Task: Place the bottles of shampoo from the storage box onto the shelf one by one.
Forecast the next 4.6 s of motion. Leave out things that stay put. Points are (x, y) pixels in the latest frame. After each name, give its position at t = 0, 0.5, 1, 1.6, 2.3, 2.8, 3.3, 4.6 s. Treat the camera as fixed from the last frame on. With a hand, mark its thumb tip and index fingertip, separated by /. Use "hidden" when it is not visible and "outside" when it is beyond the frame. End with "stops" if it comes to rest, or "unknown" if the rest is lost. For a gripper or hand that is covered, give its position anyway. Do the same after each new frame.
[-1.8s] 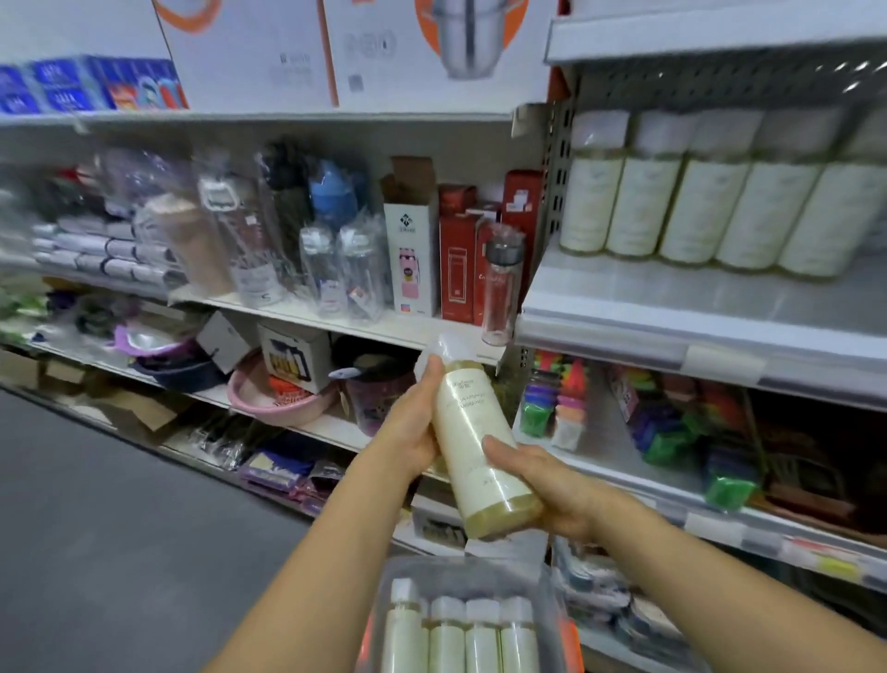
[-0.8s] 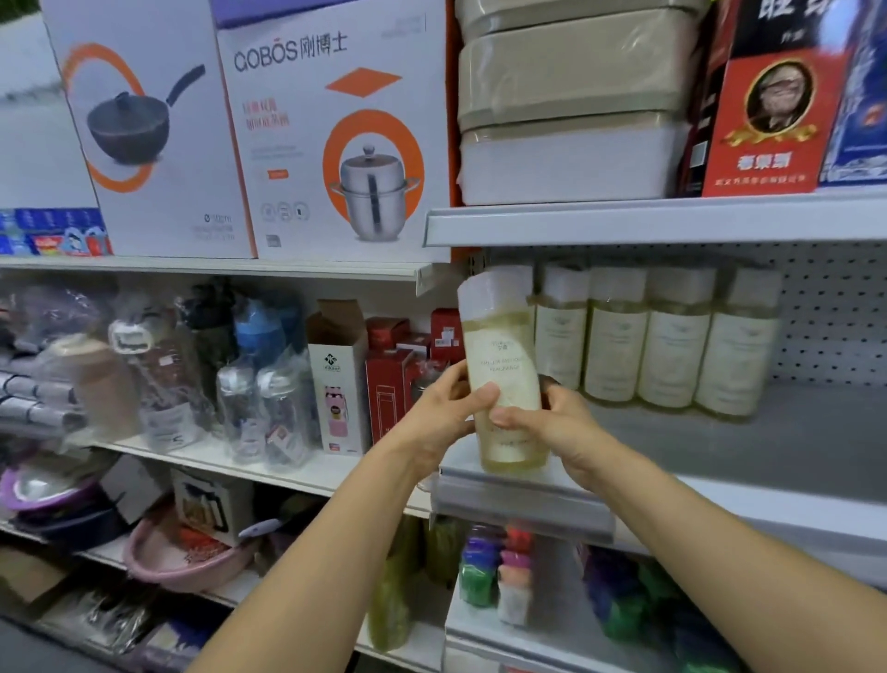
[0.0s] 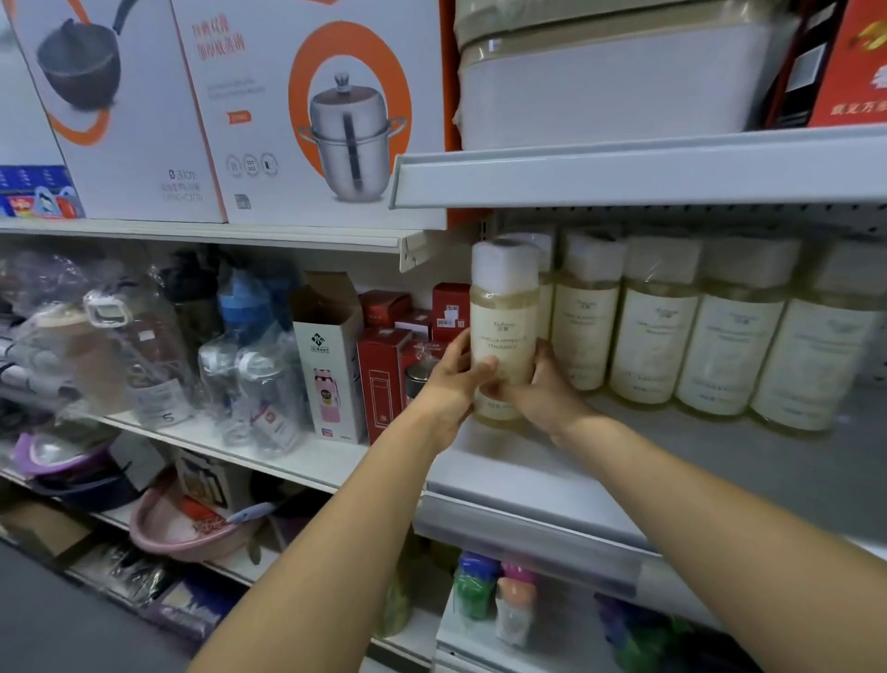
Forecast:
pale yellow shampoo bottle with white cap: outside outside outside outside outside outside outside (371, 572)
left hand: (496, 366)/(485, 333) (450, 399)/(442, 385) (315, 531)/(331, 522) outside outside outside outside (382, 488)/(391, 514)
right hand: (477, 390)/(513, 337) (501, 399)/(537, 358) (345, 512)/(325, 529) outside outside outside outside (375, 528)/(430, 516)

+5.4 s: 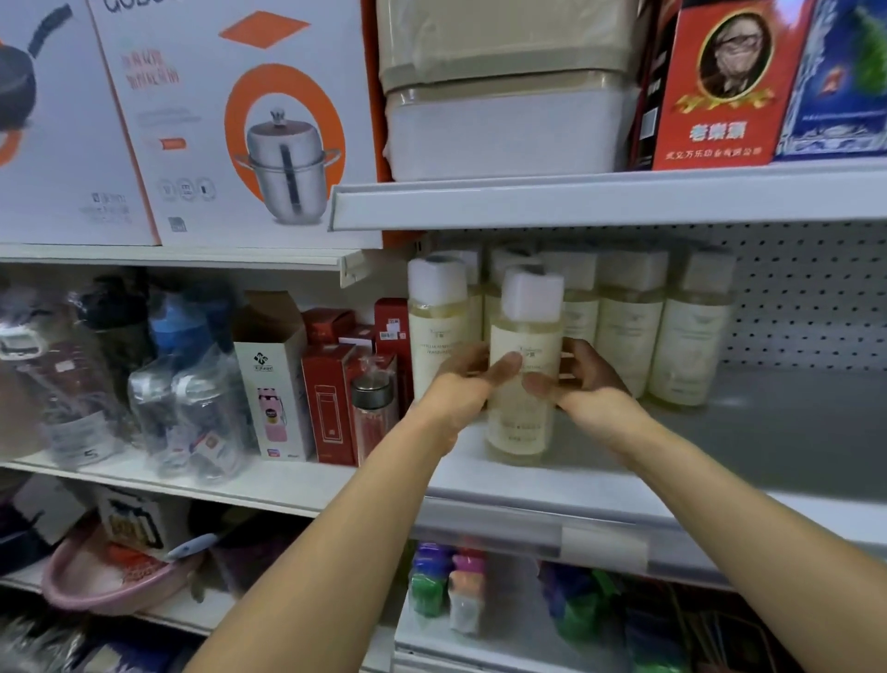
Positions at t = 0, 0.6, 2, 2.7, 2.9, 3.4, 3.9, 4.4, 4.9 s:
pale yellow shampoo bottle with white cap: (525, 364) (512, 340) stops
left hand: (518, 357)/(517, 352) (515, 361)/(515, 352) (263, 670)/outside outside outside outside outside outside outside
right hand: (521, 374)/(540, 343) (505, 354)/(530, 323) outside outside outside outside outside outside outside

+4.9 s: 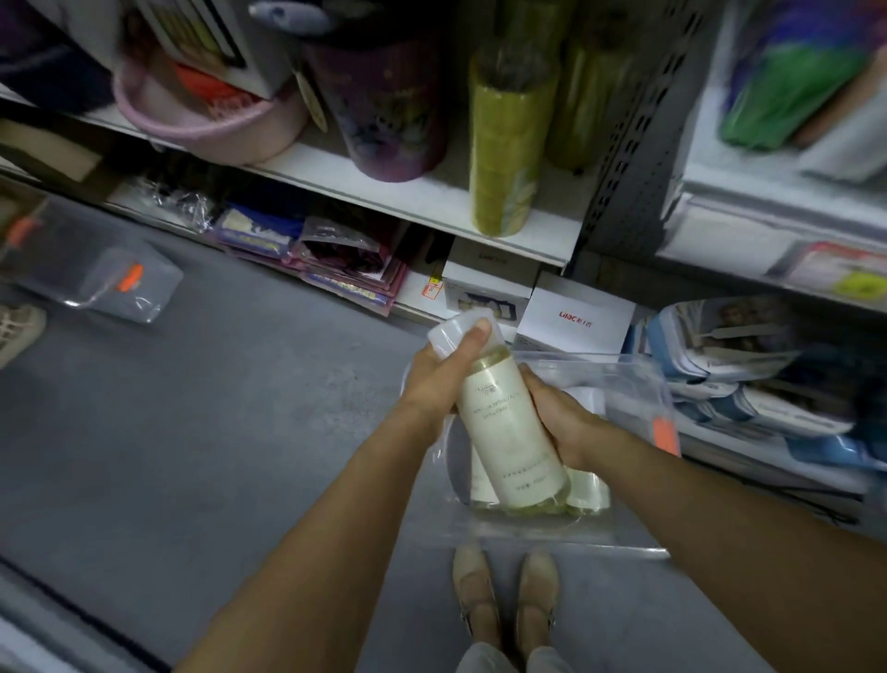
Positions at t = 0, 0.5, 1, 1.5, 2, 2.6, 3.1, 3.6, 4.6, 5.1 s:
pale yellow shampoo bottle with white cap: (502, 413) (522, 358) hidden hidden hidden hidden hidden hidden hidden hidden
left hand: (488, 330)/(485, 349) (519, 58)/(478, 218) unknown
right hand: (519, 357)/(490, 397) (588, 252)/(515, 330) unknown

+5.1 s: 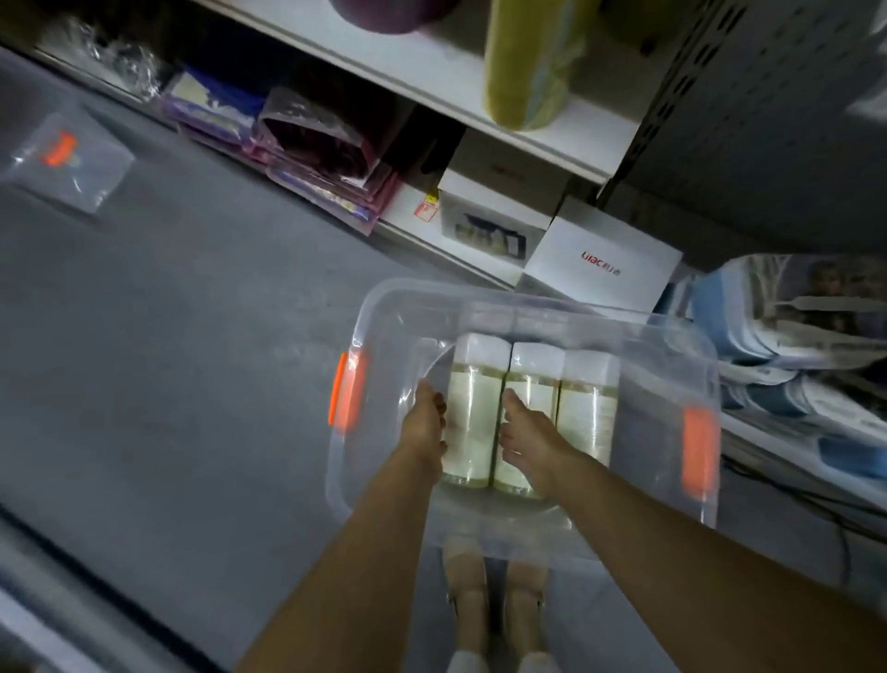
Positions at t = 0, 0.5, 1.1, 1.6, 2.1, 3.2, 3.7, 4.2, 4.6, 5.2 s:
pale yellow shampoo bottle with white cap: (474, 411) (463, 407) (523, 434) outside hidden hidden hidden hidden hidden hidden
left hand: (426, 378)/(456, 398) (429, 360)/(463, 371) (478, 361)/(488, 396) (624, 222)/(583, 325) unknown
right hand: (503, 390)/(495, 416) (466, 380)/(480, 395) (535, 363)/(500, 402) (671, 342)/(537, 433) unknown

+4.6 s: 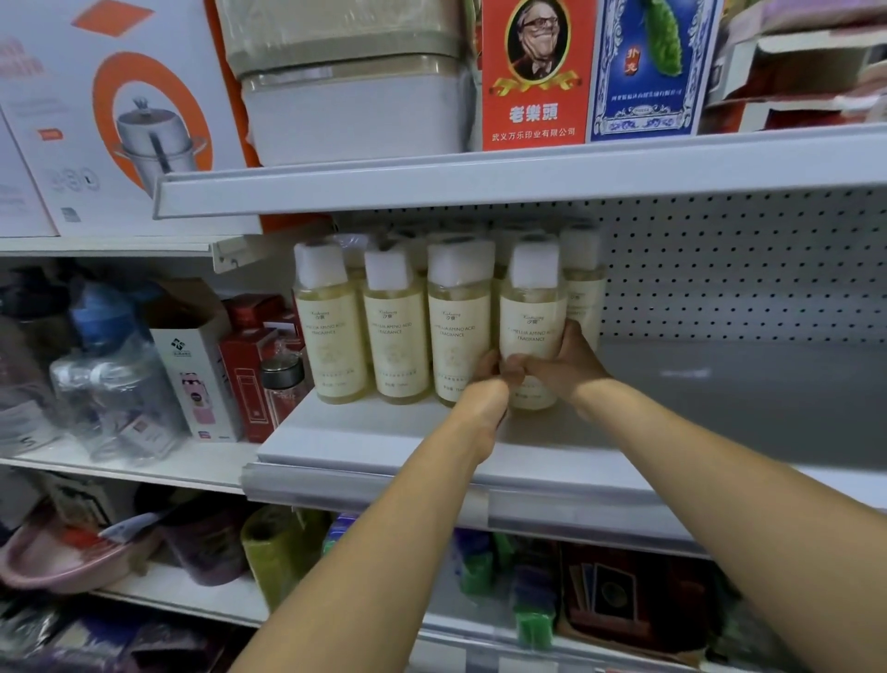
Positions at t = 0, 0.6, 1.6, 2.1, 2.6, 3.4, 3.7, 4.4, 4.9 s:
pale yellow shampoo bottle with white cap: outside outside outside outside outside outside outside outside (149, 643)
left hand: (523, 370)/(514, 350) (385, 398)/(392, 392) outside outside outside outside outside (111, 658)/(200, 672) (119, 543)/(226, 564)
right hand: (505, 363)/(545, 326) (482, 379)/(489, 354) outside outside outside outside outside outside outside/(149, 661)

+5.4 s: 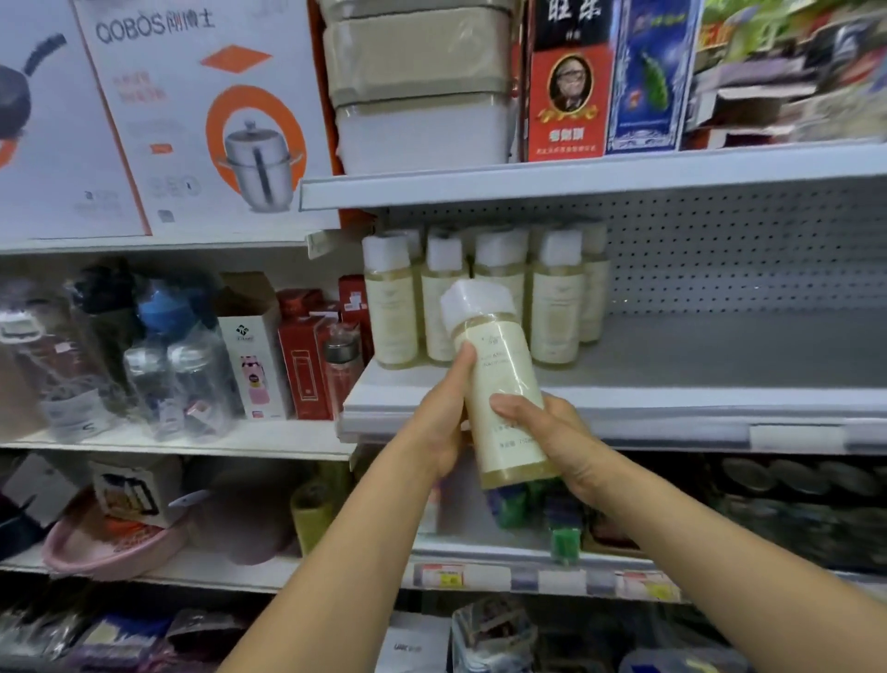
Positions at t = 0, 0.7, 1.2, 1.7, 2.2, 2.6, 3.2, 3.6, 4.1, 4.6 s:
pale yellow shampoo bottle with white cap: (500, 384) (643, 316) (630, 300) (623, 297) (627, 293) (627, 293) hidden hidden hidden hidden
left hand: (474, 343)/(499, 370) (625, 331)/(628, 322) (627, 335)/(608, 321) (622, 330)/(601, 322) (580, 337)/(567, 333) (468, 379)/(474, 381) (327, 571)/(339, 571) outside outside outside
right hand: (490, 404)/(489, 400) (621, 340)/(645, 326) (603, 336)/(629, 314) (600, 334)/(628, 313) (615, 343)/(649, 327) (527, 367)/(520, 349) (376, 583)/(379, 568) outside outside outside

